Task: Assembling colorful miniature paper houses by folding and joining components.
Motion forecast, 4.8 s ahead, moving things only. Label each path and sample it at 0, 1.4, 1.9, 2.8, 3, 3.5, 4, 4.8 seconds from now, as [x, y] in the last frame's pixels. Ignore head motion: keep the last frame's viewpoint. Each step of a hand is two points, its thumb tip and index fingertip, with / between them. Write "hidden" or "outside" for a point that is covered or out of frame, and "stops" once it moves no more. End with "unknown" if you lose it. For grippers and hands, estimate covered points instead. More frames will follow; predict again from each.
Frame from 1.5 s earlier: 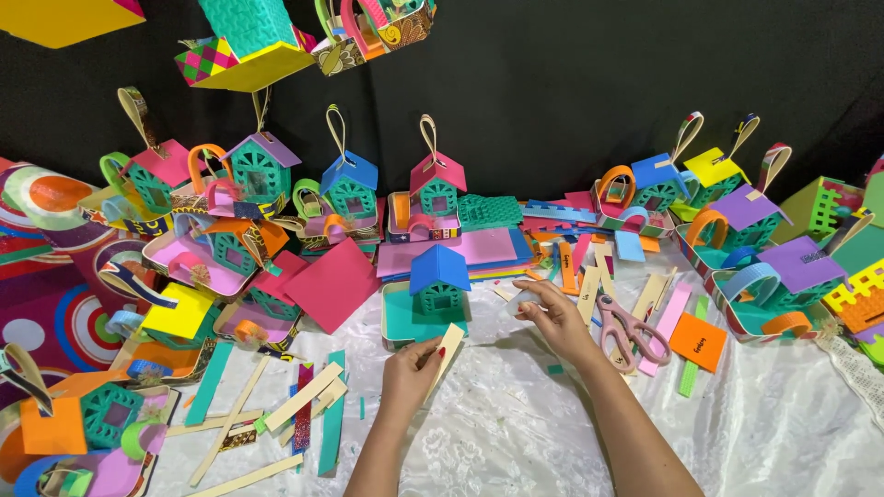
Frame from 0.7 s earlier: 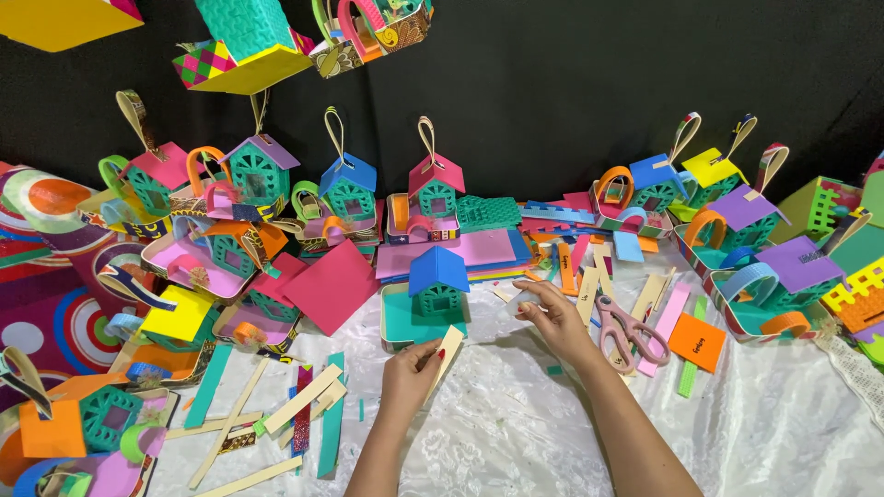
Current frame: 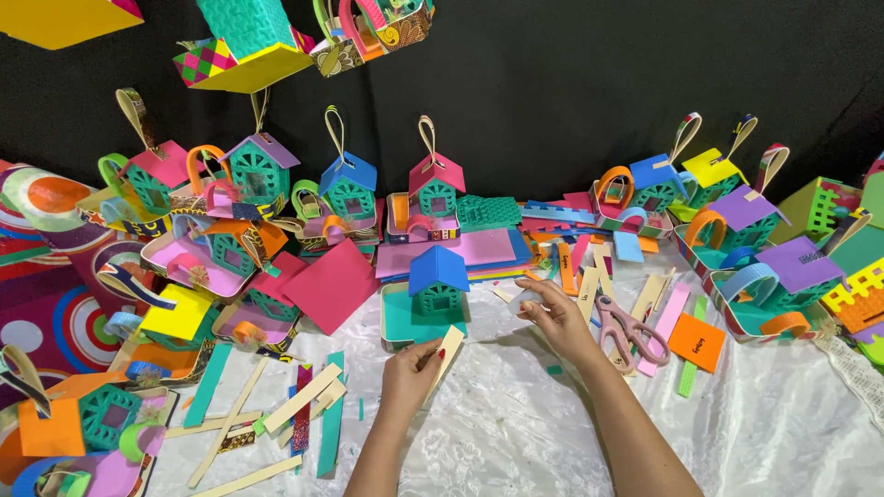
small white glue bottle: [528, 301] [529, 300] [541, 277] [515, 263] [514, 262] [521, 264] [517, 265] [514, 270]
right hand: [525, 303]/[516, 283] [527, 302]/[517, 281] [549, 281]/[552, 275] [515, 270]/[520, 266] [512, 273]/[521, 262] [517, 280]/[528, 269] [517, 280]/[531, 262] [452, 351]/[445, 345]

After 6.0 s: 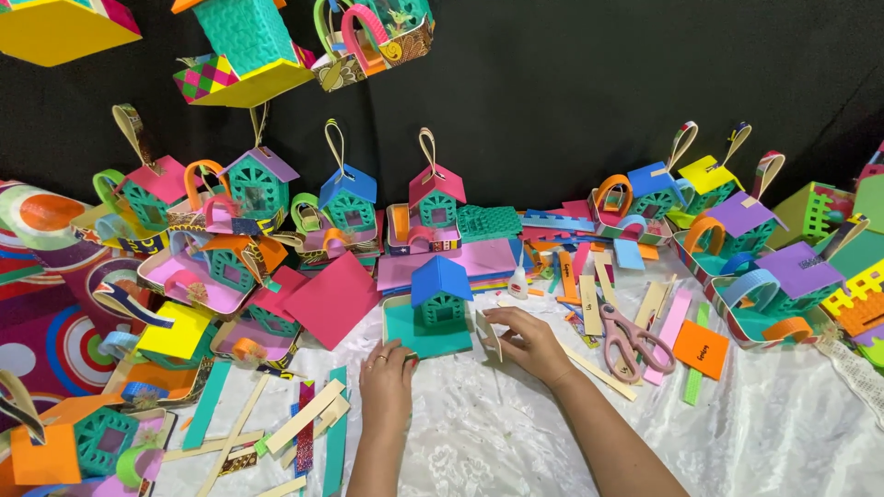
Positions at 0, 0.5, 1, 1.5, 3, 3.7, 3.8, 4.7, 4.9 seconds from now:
cream cardboard strip with colorful printed back: [488, 334] [502, 313] [486, 320] [489, 298] [441, 241] [423, 252] [418, 255] [407, 269] [406, 272]
teal miniature house with blue roof and teal base: [434, 311] [432, 316] [422, 310] [452, 327] [452, 310] [462, 302] stops
left hand: [408, 360]/[411, 353] [388, 350]/[388, 346] [371, 351]/[379, 333] [441, 373]/[428, 343] [420, 332]/[416, 318] [440, 314]/[440, 294] stops
right hand: [489, 342]/[483, 320] [498, 325]/[497, 306] [486, 330]/[484, 304] [496, 323]/[492, 298] [456, 266]/[454, 246] [443, 273]/[440, 250] [440, 274]/[435, 250] [430, 287]/[429, 264] [428, 288]/[426, 265]

